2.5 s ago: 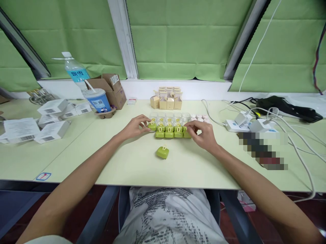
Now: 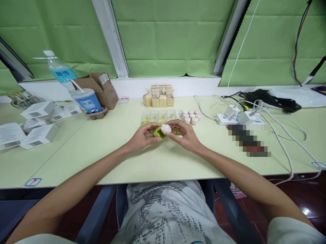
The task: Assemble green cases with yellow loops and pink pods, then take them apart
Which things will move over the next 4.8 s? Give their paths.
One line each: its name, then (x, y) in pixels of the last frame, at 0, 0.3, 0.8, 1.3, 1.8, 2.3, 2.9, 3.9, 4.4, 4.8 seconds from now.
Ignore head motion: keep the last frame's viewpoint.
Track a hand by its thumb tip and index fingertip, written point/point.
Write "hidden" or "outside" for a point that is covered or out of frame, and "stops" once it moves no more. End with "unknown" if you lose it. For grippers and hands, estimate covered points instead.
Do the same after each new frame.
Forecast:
green case with yellow loop: (159, 133) (159, 133) (160, 135) (160, 135) (160, 137) (163, 136) (161, 136) (164, 130) (165, 133) (167, 132)
pink pod: (166, 129) (165, 130) (165, 133) (164, 133) (160, 132) (161, 134) (162, 134) (160, 130) (160, 133) (163, 135)
left hand: (162, 140)/(162, 127) (162, 137)/(164, 128) (162, 139)/(166, 130) (162, 143)/(164, 129) (164, 137)/(162, 129) (165, 139)/(160, 131) (167, 143)/(167, 131) (164, 138)/(160, 126) (162, 139)/(160, 126) (162, 140)/(162, 127)
right hand: (166, 134)/(166, 125) (166, 134)/(164, 128) (167, 135)/(163, 131) (165, 136)/(161, 129) (164, 136)/(156, 128) (166, 138)/(163, 130) (168, 138)/(165, 136) (162, 139)/(162, 125) (163, 140)/(160, 127) (169, 133)/(170, 130)

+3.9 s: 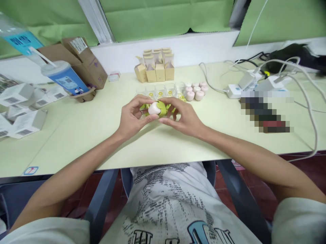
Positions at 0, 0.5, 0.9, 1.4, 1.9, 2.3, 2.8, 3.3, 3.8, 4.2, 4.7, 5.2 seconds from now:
green case with yellow loop: (160, 108) (157, 112) (158, 112) (146, 115) (132, 118) (137, 112) stops
green case with yellow loop: hidden hidden hidden hidden (149, 104) (149, 104) (149, 104) (149, 104) (149, 105) (151, 116) stops
green case with yellow loop: hidden hidden hidden hidden (149, 111) (149, 111) (149, 111) (149, 111) (149, 111) (148, 127) stops
pink pod: (154, 108) (155, 112) (158, 115) (144, 119) (133, 122) (138, 118) (139, 117) (140, 117) (140, 117) (140, 117) hidden hidden
left hand: (160, 119)/(154, 104) (157, 120)/(154, 104) (157, 121)/(157, 106) (165, 124)/(160, 111) (138, 120)/(133, 116) (140, 113)/(137, 111) (141, 111)/(138, 109) (141, 111)/(138, 109) (154, 119)/(154, 108) (144, 112)/(142, 105) (142, 116)/(143, 110) (142, 111)/(143, 108)
right hand: (158, 120)/(157, 103) (158, 121)/(154, 105) (165, 113)/(167, 109) (159, 114)/(161, 118) (167, 110)/(164, 113) (166, 113)/(163, 117) (166, 114)/(163, 118) (166, 114)/(164, 118) (167, 113)/(164, 116) (165, 117)/(162, 115) (163, 117)/(159, 114) (162, 113)/(160, 112)

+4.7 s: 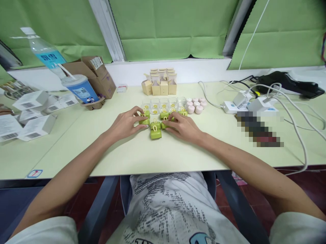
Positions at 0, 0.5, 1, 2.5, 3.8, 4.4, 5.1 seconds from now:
green case with yellow loop: (155, 126) (155, 126) (154, 128) (153, 125) (159, 133) (157, 130) (163, 133)
pink pod: (199, 109) (199, 109) hidden (180, 116) (166, 130) (163, 130) (163, 132)
left hand: (148, 125)/(148, 120) (148, 121)/(149, 118) (159, 141)/(160, 129) (161, 134)/(154, 118) (168, 146)/(162, 123) (166, 142)/(165, 124) (170, 145)/(165, 128)
right hand: (166, 127)/(163, 124) (166, 124)/(164, 122) (193, 98)/(188, 97) (176, 121)/(178, 109) (168, 134)/(162, 125) (166, 141)/(165, 127) (168, 139)/(168, 134)

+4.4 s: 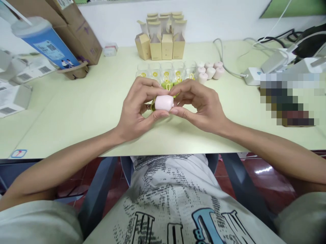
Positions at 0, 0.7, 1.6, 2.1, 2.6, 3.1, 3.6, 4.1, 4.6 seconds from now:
green case with yellow loop: (155, 104) (163, 109) (166, 111) (166, 112) (165, 107) (165, 107) (166, 109) (172, 77) (132, 67)
pink pod: (164, 103) (164, 107) (165, 110) (165, 110) (164, 106) (163, 113) (163, 114) (173, 79) hidden
left hand: (168, 120)/(166, 94) (173, 125)/(167, 101) (172, 121)/(172, 104) (174, 126)/(172, 104) (170, 125)/(172, 93) (165, 120)/(162, 85) (163, 109)/(162, 96) (130, 78)/(132, 78) (136, 76)/(127, 59)
right hand: (169, 119)/(167, 99) (171, 116)/(172, 110) (171, 121)/(173, 110) (171, 119)/(174, 110) (171, 124)/(170, 97) (169, 123)/(160, 105) (169, 118)/(162, 105) (167, 80)/(164, 60) (124, 58)/(125, 58)

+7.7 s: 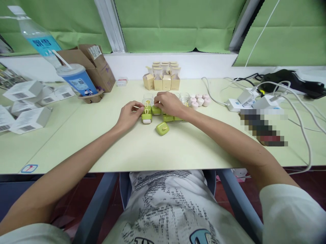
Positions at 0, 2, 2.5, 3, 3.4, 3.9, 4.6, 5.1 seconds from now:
green case with yellow loop: (162, 128) (162, 128) (162, 128) (162, 128) (167, 124) (163, 117) (162, 125) (161, 124)
pink pod: (195, 105) (202, 109) (203, 110) (194, 88) (183, 98) (172, 121) (170, 122) (165, 118)
right hand: (157, 104)/(155, 107) (196, 110)/(200, 106) (196, 111)/(202, 110) (195, 92)/(191, 88) (180, 105)/(185, 93) (171, 129)/(171, 119) (171, 127)/(168, 117) (167, 126)/(163, 115)

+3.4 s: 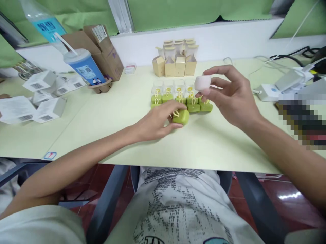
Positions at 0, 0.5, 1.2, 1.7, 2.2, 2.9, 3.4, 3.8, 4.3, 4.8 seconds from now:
green case with yellow loop: (181, 117) (178, 108) (175, 118) (174, 117) (182, 119) (184, 118) (180, 121) (181, 119) (185, 116) (177, 122)
pink pod: (203, 83) (187, 114) (184, 115) (179, 109) (178, 115) (178, 114) (178, 115) (178, 116) (178, 115) hidden
left hand: (185, 125)/(187, 113) (178, 120)/(179, 99) (183, 135)/(178, 111) (187, 128)/(172, 111) (188, 128)/(181, 110) (184, 124)/(183, 111) (187, 130)/(181, 115) (179, 119)/(179, 103) (181, 121)/(179, 102) (184, 131)/(185, 111)
right hand: (200, 93)/(206, 77) (187, 124)/(187, 111) (186, 121)/(182, 109) (182, 119)/(176, 106) (180, 127)/(180, 110) (180, 130)/(183, 110) (180, 132)/(186, 113) (181, 128)/(181, 109) (184, 122)/(178, 109) (183, 118)/(187, 117)

